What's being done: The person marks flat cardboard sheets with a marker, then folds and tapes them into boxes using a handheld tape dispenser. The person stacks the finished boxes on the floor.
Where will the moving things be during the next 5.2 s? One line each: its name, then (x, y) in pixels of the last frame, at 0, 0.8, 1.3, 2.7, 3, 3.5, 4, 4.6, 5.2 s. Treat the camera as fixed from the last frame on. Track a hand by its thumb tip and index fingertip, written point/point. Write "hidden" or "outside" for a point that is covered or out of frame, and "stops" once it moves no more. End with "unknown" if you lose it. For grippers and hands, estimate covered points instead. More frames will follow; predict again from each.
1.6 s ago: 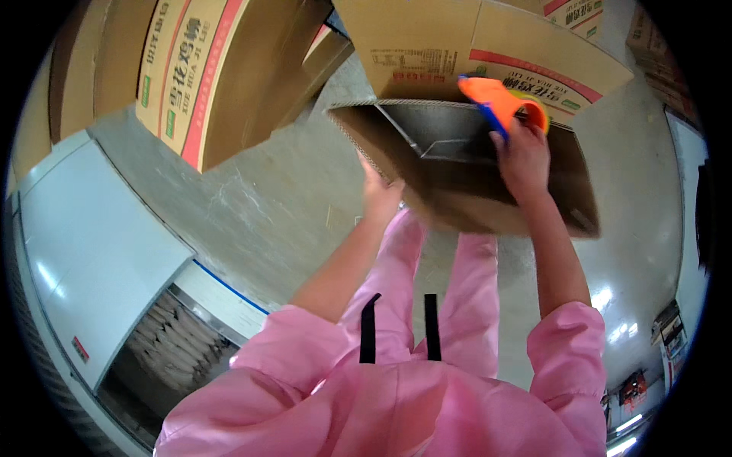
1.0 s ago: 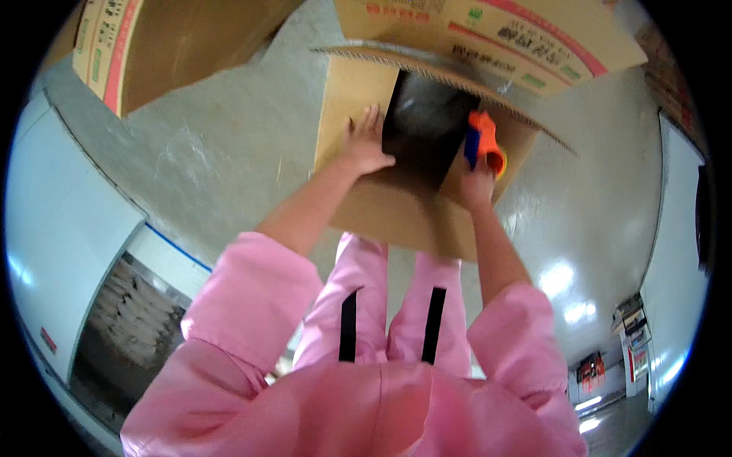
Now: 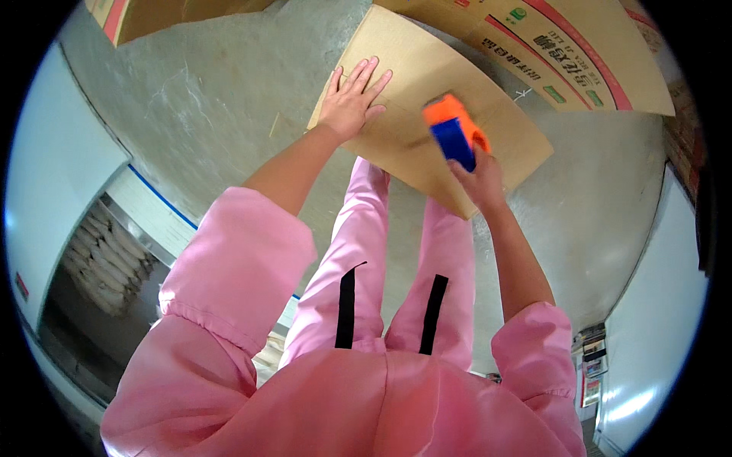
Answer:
orange and blue tape dispenser: (455, 131) (422, 130) (398, 119) hidden hidden (522, 158) (597, 6) (595, 9) (590, 94)
printed cardboard box: (429, 112) (408, 105) (431, 112) hidden hidden hidden hidden hidden hidden
printed cardboard box: (543, 48) (543, 48) (543, 48) (543, 48) (543, 48) (568, 3) (551, 7) (561, 1) (471, 94)
left hand: (382, 109)/(390, 73) (315, 67)/(321, 65) (370, 61)/(346, 54) (49, 269)/(42, 226) unknown
right hand: (450, 162)/(467, 151) (428, 156)/(446, 150) (401, 131)/(424, 139) (644, 57)/(638, 40) unknown

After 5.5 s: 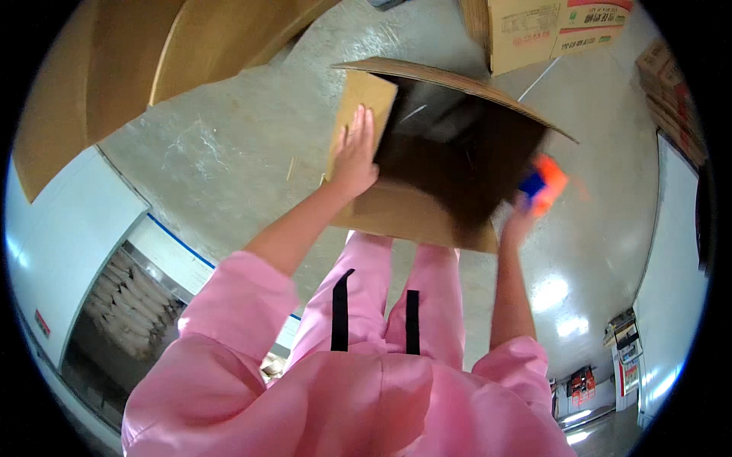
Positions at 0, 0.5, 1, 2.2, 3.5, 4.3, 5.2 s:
orange and blue tape dispenser: (541, 185) (477, 147) (468, 132) (381, 152) hidden hidden (612, 148)
printed cardboard box: (440, 154) (439, 155) (412, 140) (397, 140) (413, 144) hidden hidden
left hand: (377, 162)/(371, 111) (362, 210)/(395, 167) (376, 153)/(347, 111) (326, 121)/(327, 123) (312, 99)/(311, 106) unknown
right hand: (524, 193)/(530, 193) (467, 170)/(480, 165) (457, 154)/(471, 140) (383, 163)/(403, 160) (490, 157)/(488, 153) (617, 228)/(608, 207) (615, 164)/(600, 136)

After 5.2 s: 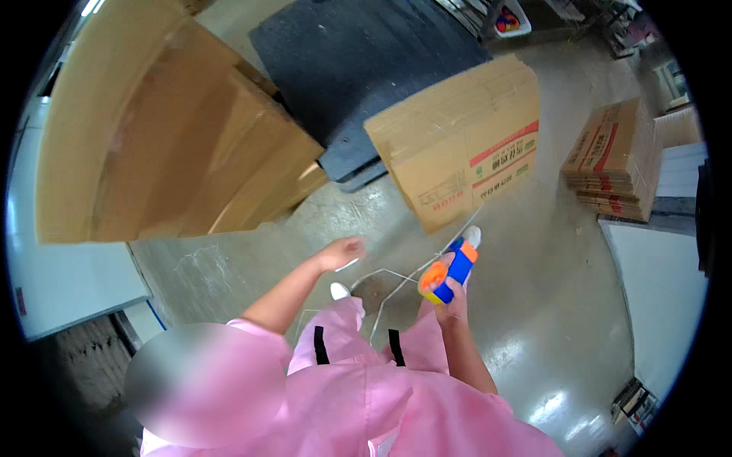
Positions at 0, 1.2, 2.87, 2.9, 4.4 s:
orange and blue tape dispenser: (448, 272) (495, 209) (486, 268) (487, 267) (443, 300)
printed cardboard box: (467, 166) (499, 208) (454, 286) stops
left hand: (363, 256)/(365, 242) (464, 238)/(440, 238) (427, 302)/(400, 291) (429, 302)/(405, 287) (406, 276)/(394, 279)
right hand: (447, 280)/(443, 267) (496, 225)/(498, 212) (488, 277)/(494, 270) (487, 279)/(493, 273) (449, 306)/(461, 300)

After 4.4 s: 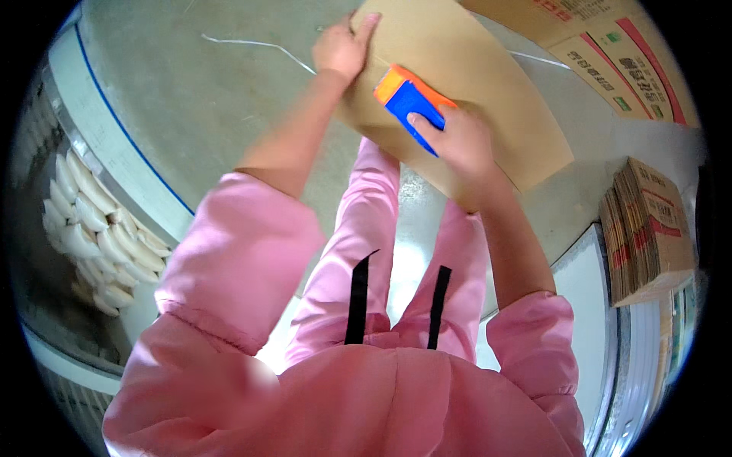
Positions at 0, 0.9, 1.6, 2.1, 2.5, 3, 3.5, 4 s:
orange and blue tape dispenser: (412, 105) hidden outside (521, 101) (613, 117) (672, 95) (647, 243) (605, 235)
printed cardboard box: (455, 97) (426, 100) outside outside stops
printed cardboard box: (595, 51) (595, 51) (595, 51) (595, 51) hidden (654, 91) (563, 164) (531, 158)
left hand: (376, 17)/(352, 13) (347, 3)/(329, 20) (110, 134)/(105, 133) outside unknown
right hand: (416, 126)/(441, 134) (520, 156)/(512, 148) outside (508, 107)/(501, 107) (607, 132)/(604, 135) (666, 118)/(672, 110) (634, 239)/(634, 235) (600, 220)/(592, 216)

